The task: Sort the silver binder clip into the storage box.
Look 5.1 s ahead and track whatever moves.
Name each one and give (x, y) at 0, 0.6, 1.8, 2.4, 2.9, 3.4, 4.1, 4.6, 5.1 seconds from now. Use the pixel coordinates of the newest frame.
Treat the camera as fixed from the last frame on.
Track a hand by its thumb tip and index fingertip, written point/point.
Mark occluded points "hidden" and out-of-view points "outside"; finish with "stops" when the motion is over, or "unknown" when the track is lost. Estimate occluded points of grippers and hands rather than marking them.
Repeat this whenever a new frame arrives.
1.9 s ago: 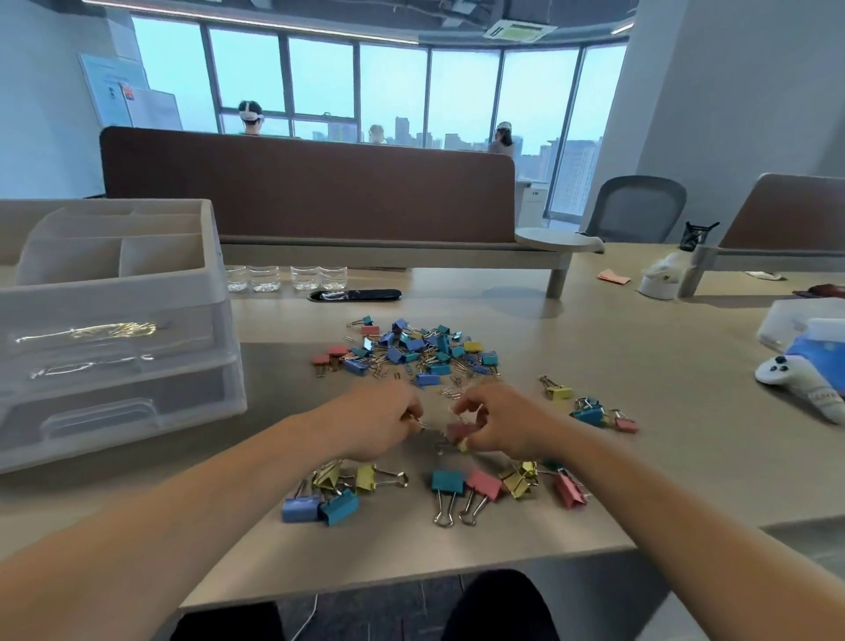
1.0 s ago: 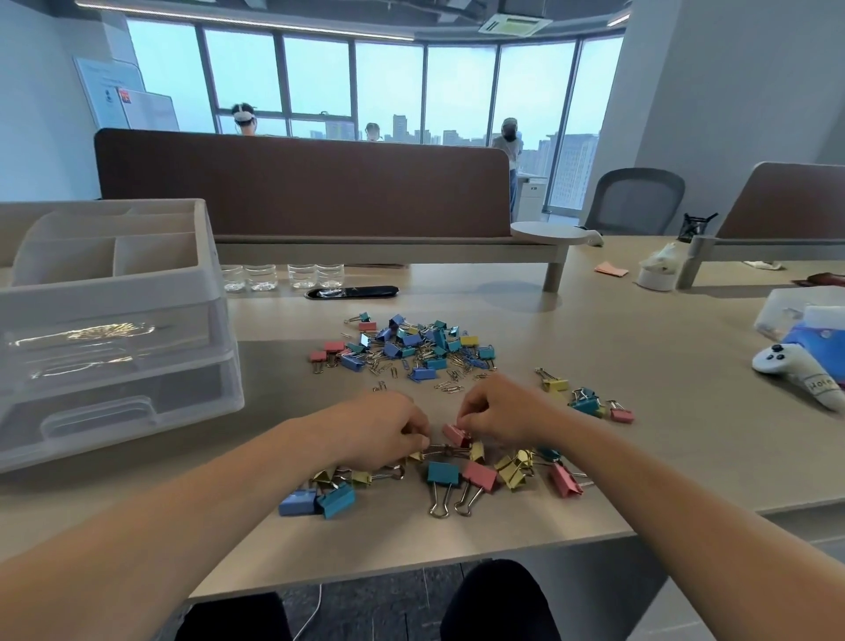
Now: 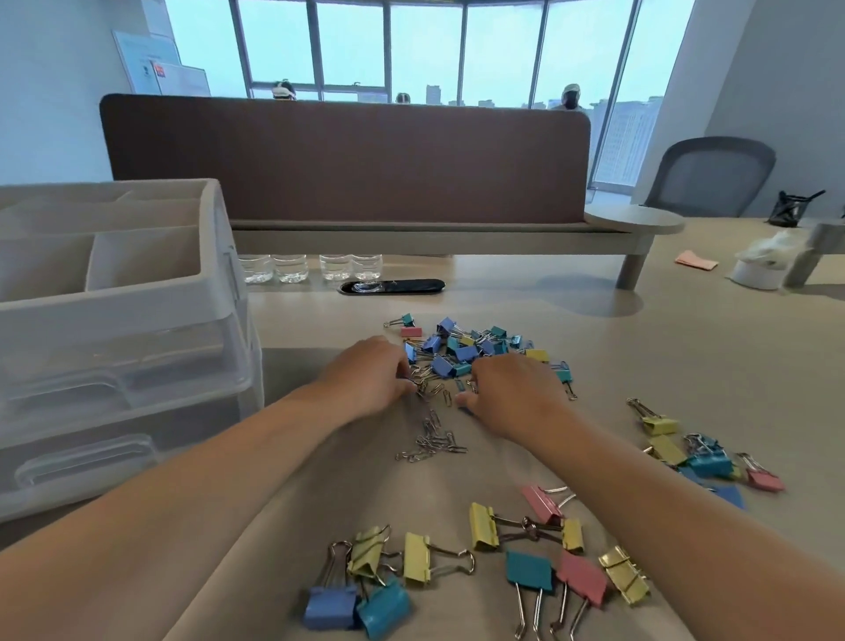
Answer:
blue binder clip: hidden hidden hidden (352, 440) (344, 505) (337, 530) (339, 515) stops
small teal binder clip: hidden (425, 397) hidden (367, 526) stops
pink binder clip: (373, 363) (373, 363) (373, 363) (373, 363) (373, 363) (373, 363) (373, 363) (376, 362) (393, 365)
left hand: (413, 380)/(406, 372) (390, 389)/(396, 374) (348, 402)/(353, 406) (344, 444)/(339, 478) (352, 476)/(357, 478) (380, 498)/(372, 493) (351, 406)/(354, 399) (362, 369)/(388, 346) (348, 386)/(361, 367)
right hand: (456, 389)/(481, 385) (477, 384)/(486, 389) (422, 395)/(426, 390) (436, 436)/(432, 451) (394, 477)/(402, 486) (407, 477)/(401, 481) (396, 406)/(389, 408) (385, 377)/(395, 381) (383, 372)/(389, 365)

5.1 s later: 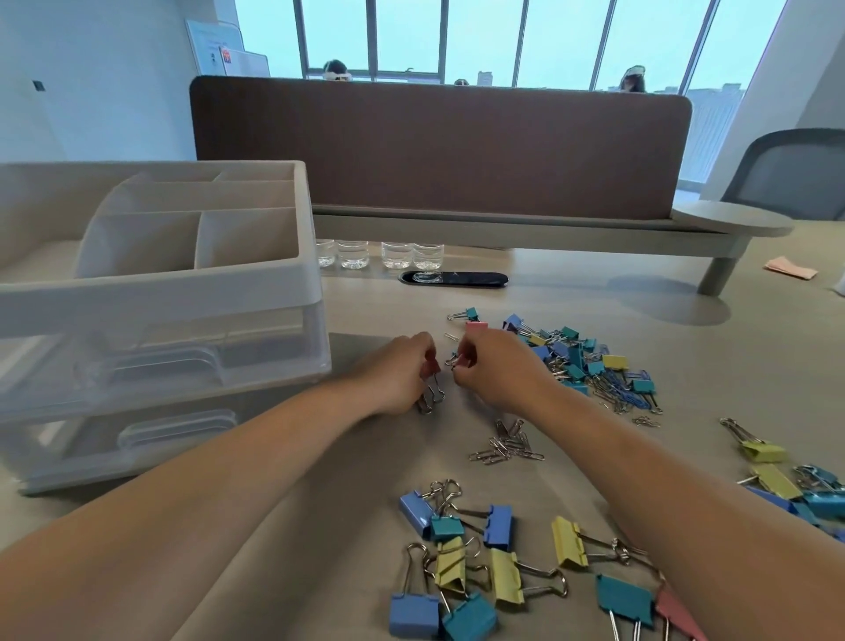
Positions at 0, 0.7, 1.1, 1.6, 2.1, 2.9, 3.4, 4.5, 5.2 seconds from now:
pink binder clip: (429, 367) (437, 378) (443, 386) hidden hidden (476, 533) stops
pink binder clip: (463, 361) (433, 387) (487, 393) hidden hidden (532, 531) stops
small pink binder clip: hidden hidden (500, 408) (516, 474) (536, 555) (577, 594) stops
bunch of silver paper clips: (507, 445) (507, 445) (507, 445) (507, 445) (507, 445) (507, 445) (545, 447) (565, 450) (572, 449)
left hand: (417, 379)/(429, 360) (410, 394)/(410, 396) (448, 375)/(442, 372) (512, 489)/(509, 481) (508, 497)/(490, 524) (495, 461)/(506, 403) (541, 445)/(546, 426) (543, 442)/(550, 418) (564, 458)/(569, 415)
right hand: (454, 368)/(459, 361) (426, 384)/(436, 381) (472, 391)/(486, 385) (517, 504)/(526, 507) (516, 522)/(525, 513) (593, 434)/(584, 435) (635, 412)/(618, 414) (607, 429)/(581, 416) (674, 419)/(636, 409)

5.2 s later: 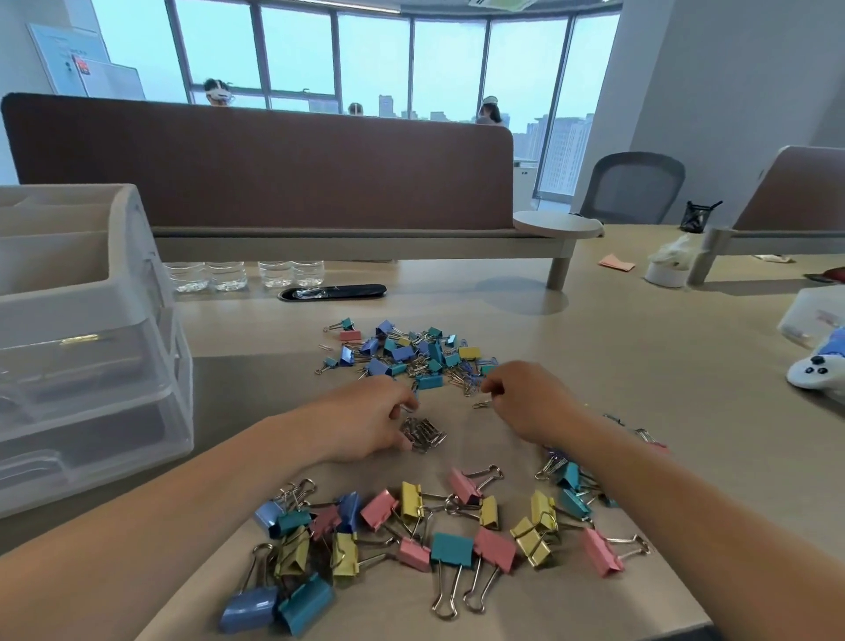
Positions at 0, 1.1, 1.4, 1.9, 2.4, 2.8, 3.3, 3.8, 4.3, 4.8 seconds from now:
bunch of silver paper clips: (421, 432) (444, 427) (451, 426) (443, 424) (444, 422) (445, 421) (447, 421) (445, 422) (441, 417) (441, 416)
left hand: (414, 440)/(421, 403) (458, 444)/(440, 412) (453, 421)/(450, 401) (424, 424)/(436, 404) (434, 433)/(438, 409) (437, 427)/(444, 399) (437, 433)/(441, 399) (428, 437)/(422, 426) (426, 429)/(429, 422) (427, 435)/(430, 397)
right hand: (505, 393)/(480, 390) (464, 405)/(461, 413) (490, 390)/(470, 379) (482, 390)/(447, 383) (485, 391)/(464, 389) (491, 396)/(462, 385) (486, 393)/(470, 390) (459, 402)/(455, 409) (446, 435)/(457, 430) (440, 416)/(455, 414)

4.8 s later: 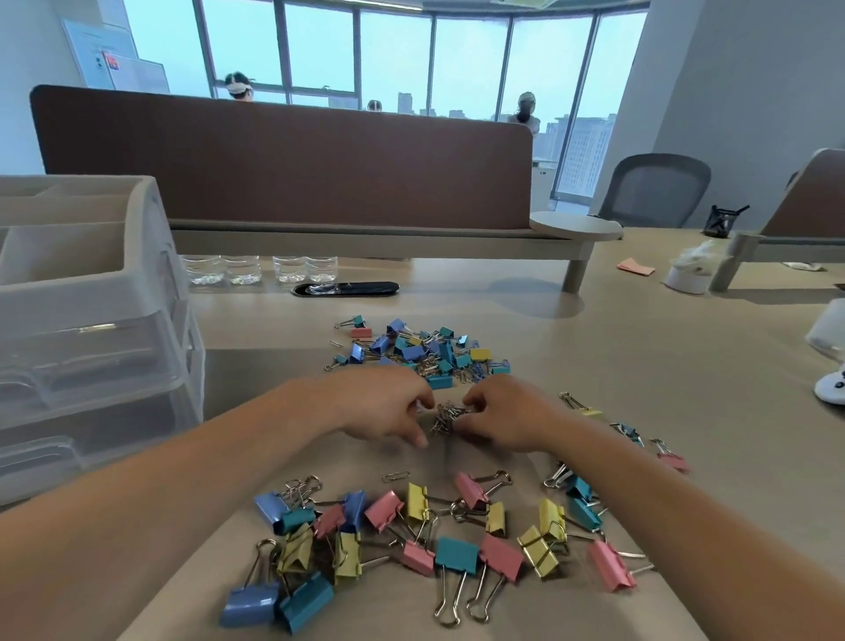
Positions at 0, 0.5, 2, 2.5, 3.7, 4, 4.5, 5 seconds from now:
bunch of silver paper clips: (449, 418) (445, 418) (442, 422) (440, 411) (407, 400) (349, 368) (101, 223) (36, 251)
left hand: (434, 436)/(439, 398) (421, 461)/(434, 416) (429, 416)/(435, 418) (428, 407)/(433, 410) (388, 388)/(393, 410) (331, 355)/(331, 377) (86, 204)/(76, 228) (45, 235)/(54, 243)
right hand: (448, 418)/(463, 415) (444, 423)/(446, 420) (455, 419)/(447, 418) (451, 413)/(441, 408) (411, 402)/(407, 400) (357, 369)/(359, 368) (137, 226)/(135, 224) (62, 235)/(42, 241)

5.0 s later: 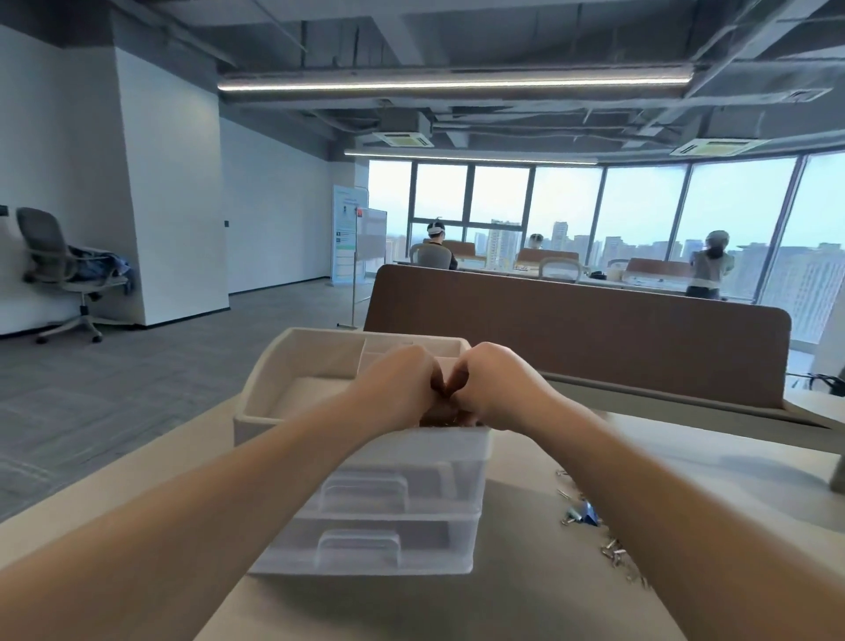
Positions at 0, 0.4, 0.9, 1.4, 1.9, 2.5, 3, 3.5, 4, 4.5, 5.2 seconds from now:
bunch of silver paper clips: (446, 407) (449, 426) stops
small bunch of silver paper clips: outside outside outside (683, 632) (682, 637) (690, 633) (682, 633) (687, 631) (680, 632) (682, 631) (696, 629)
left hand: (447, 395)/(443, 397) (436, 387)/(447, 387) (638, 513)/(620, 513) (701, 632)/(697, 604) (703, 633)/(701, 614) (696, 628)/(701, 619) (691, 625)/(706, 631) (692, 633)/(704, 612) (684, 621)/(698, 624) (682, 623)/(685, 639) (689, 615)/(687, 623)
right hand: (456, 396)/(447, 399) (476, 393)/(458, 396) (644, 504)/(624, 499) outside outside outside/(722, 635) outside/(709, 635) outside outside/(706, 640) outside outside

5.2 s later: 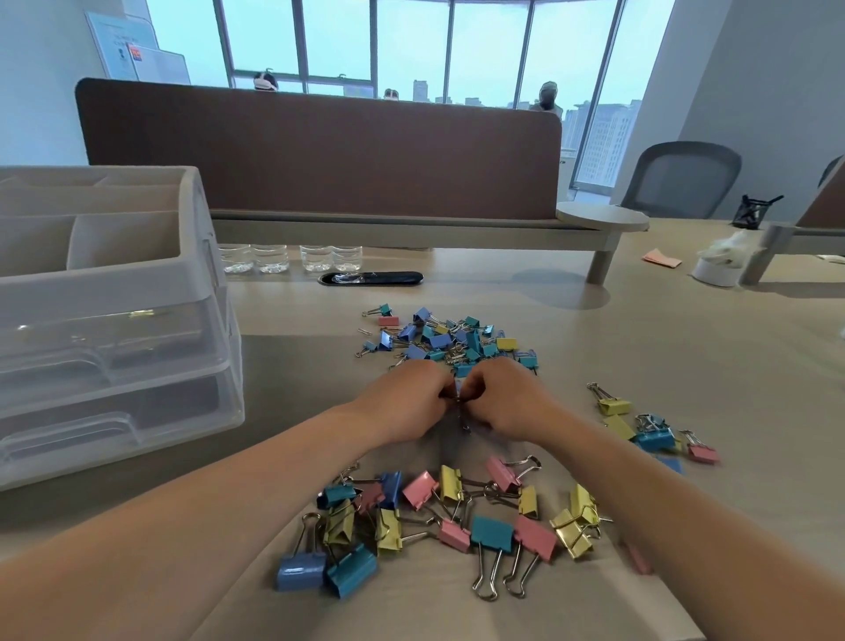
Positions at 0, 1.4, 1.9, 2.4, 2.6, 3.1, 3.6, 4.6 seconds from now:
small bunch of silver paper clips: (461, 407) (112, 228) (146, 267) hidden hidden hidden hidden hidden
small blue binder clip: hidden hidden hidden hidden hidden (416, 353) (416, 353) (392, 365)
left hand: (448, 397)/(447, 404) (113, 215)/(123, 230) (119, 216)/(137, 220) (328, 297)/(327, 307) (403, 352)/(395, 357) (410, 384)/(406, 393) (384, 379)/(380, 392) (380, 377)/(365, 387)
right hand: (473, 409)/(468, 415) (140, 231)/(135, 233) (174, 219)/(152, 227) (360, 308)/(361, 315) (439, 359)/(437, 366) (461, 430)/(479, 424) (429, 392)/(432, 400) (421, 370)/(410, 370)

